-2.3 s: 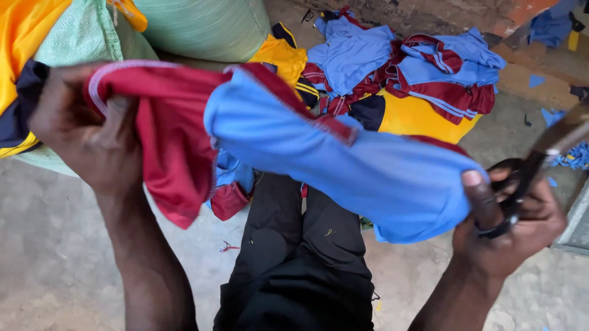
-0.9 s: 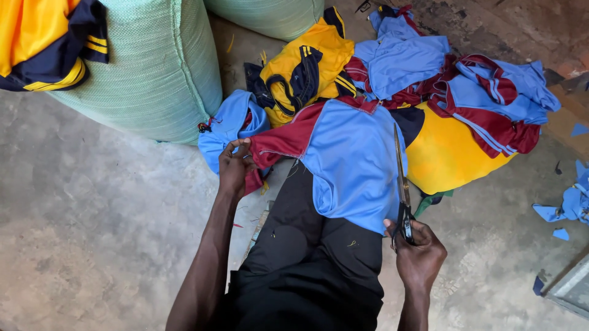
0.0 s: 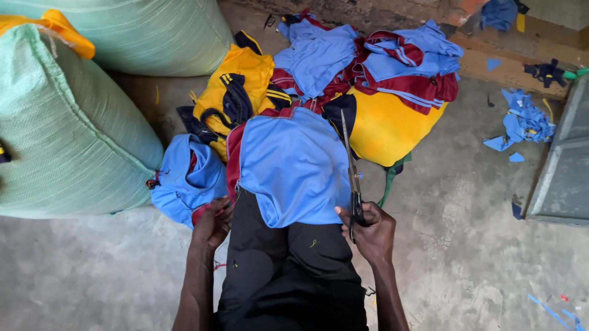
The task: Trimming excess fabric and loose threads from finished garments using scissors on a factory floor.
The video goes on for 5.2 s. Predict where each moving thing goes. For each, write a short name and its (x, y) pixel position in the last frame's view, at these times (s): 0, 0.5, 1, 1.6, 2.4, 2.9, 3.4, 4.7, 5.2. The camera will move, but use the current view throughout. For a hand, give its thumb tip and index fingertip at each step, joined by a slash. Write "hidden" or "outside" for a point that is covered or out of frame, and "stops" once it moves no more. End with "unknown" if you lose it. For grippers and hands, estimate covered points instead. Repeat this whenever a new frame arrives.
large black-handled scissors: (354, 184) (296, 197) (278, 192) (314, 181) (363, 175) (346, 158) (365, 129) (346, 152) (447, 144)
light blue jersey with maroon sleeves: (290, 167) (282, 168) (288, 168) (282, 171) (300, 167) (280, 159) (285, 160) (284, 175) (265, 163)
left hand: (227, 201)/(227, 199) (164, 184)/(159, 172) (213, 164)/(192, 142) (219, 183)/(205, 164) (353, 239)/(345, 198) (239, 185)/(231, 175) (262, 219)/(262, 198) (283, 224)/(266, 208) (179, 118)/(152, 97)
right hand: (338, 212)/(349, 213) (298, 237)/(321, 223) (285, 230)/(308, 214) (317, 210)/(334, 212) (344, 208)/(352, 210) (339, 190)/(358, 186) (364, 166)/(369, 156) (339, 187)/(351, 184) (426, 185)/(437, 183)

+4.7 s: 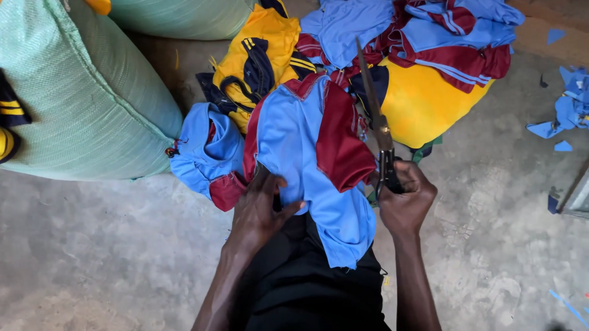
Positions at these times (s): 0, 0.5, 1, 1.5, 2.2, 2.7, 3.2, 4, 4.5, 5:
large black-handled scissors: (382, 131) (504, 129) (507, 157) (571, 158) (360, 176) (334, 183) (329, 182) (336, 175) (342, 190) (330, 194)
light blue jersey with maroon sleeves: (308, 152) (290, 138) (323, 131) (278, 146) (318, 138) (314, 135) (314, 136) (302, 138) (307, 141) (312, 138)
left hand: (304, 204)/(287, 186) (198, 80)/(167, 54) (253, 153)/(256, 162) (65, 194)/(78, 192) (280, 109)/(283, 98) (274, 127)/(275, 120) (275, 130)/(278, 128) (282, 137)/(284, 137) (269, 134)/(265, 131) (281, 142)/(273, 120)
right hand: (369, 169)/(384, 168) (470, 174)/(484, 173) (481, 201)/(492, 192) (514, 192)/(535, 193) (345, 219)/(373, 213) (356, 227)/(359, 215) (358, 222)/(358, 214) (353, 217)/(362, 201) (347, 219)/(366, 220) (331, 232)/(355, 224)

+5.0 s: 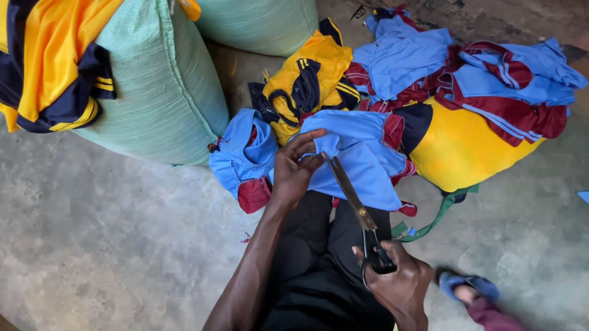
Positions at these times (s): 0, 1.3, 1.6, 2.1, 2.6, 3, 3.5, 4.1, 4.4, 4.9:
large black-handled scissors: (363, 213) (356, 204) (355, 202) (353, 203) (361, 197) (359, 194) (356, 194) (352, 199) (351, 194) (351, 191)
left hand: (327, 154)/(324, 133) (325, 152)/(322, 124) (325, 161)/(318, 117) (334, 176)/(322, 117) (339, 151)/(327, 97) (343, 157)/(328, 108) (343, 172)/(334, 118) (326, 155)/(317, 115) (331, 166)/(320, 113) (334, 173)/(319, 113)
right hand: (357, 250)/(382, 248) (346, 238)/(373, 251) (344, 235)/(373, 240) (343, 235)/(369, 242) (347, 231)/(377, 243) (348, 226)/(373, 234) (347, 228)/(372, 236) (345, 235)/(370, 239) (341, 229)/(367, 234) (342, 224)/(367, 232)

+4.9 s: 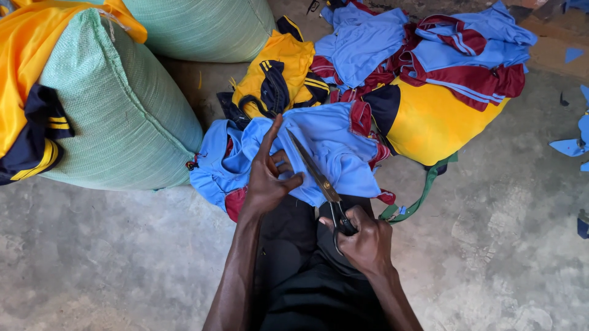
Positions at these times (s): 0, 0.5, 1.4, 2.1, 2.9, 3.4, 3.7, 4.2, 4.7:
large black-handled scissors: (328, 187) (327, 186) (337, 180) (391, 145) (354, 200) (344, 194) (358, 214) (338, 203) (338, 195)
left hand: (306, 173)/(279, 116) (297, 157)/(273, 113) (313, 180)/(284, 123) (295, 181)/(280, 168) (271, 148)/(267, 159) (311, 195)/(297, 186) (285, 180)/(284, 178) (276, 156)/(272, 157) (280, 127)/(272, 131)
right hand: (324, 221)/(350, 224) (323, 222)/(352, 218) (328, 216)/(352, 223) (380, 184)/(395, 183) (352, 242)/(364, 238) (354, 233)/(364, 228) (392, 259)/(392, 236) (368, 233)/(369, 230) (331, 238)/(359, 238)

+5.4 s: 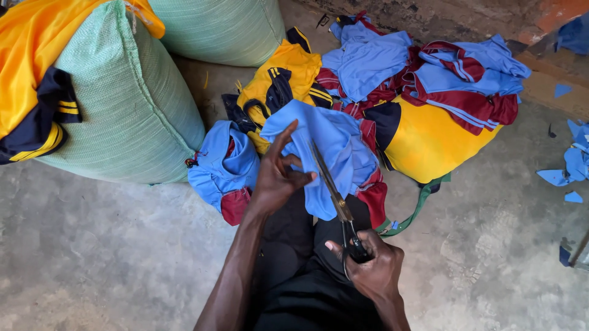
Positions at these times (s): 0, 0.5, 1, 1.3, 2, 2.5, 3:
large black-handled scissors: (341, 204) (371, 175) (365, 200) (340, 211) (355, 215) (351, 209) (358, 206)
light blue jersey with maroon sleeves: (329, 158) (326, 158) (334, 169) (332, 160) (329, 164) (334, 167) (336, 169)
left hand: (317, 174)/(297, 123) (339, 229)/(357, 181) (303, 159)/(290, 116) (301, 122)/(293, 87) (302, 159)/(285, 125) (294, 153)/(290, 144) (307, 157)/(303, 160)
right hand: (331, 245)/(358, 246) (347, 211)/(370, 211) (358, 240)/(370, 233) (336, 249)/(350, 253) (348, 251)/(370, 254) (364, 244)/(375, 240) (371, 233)/(381, 239)

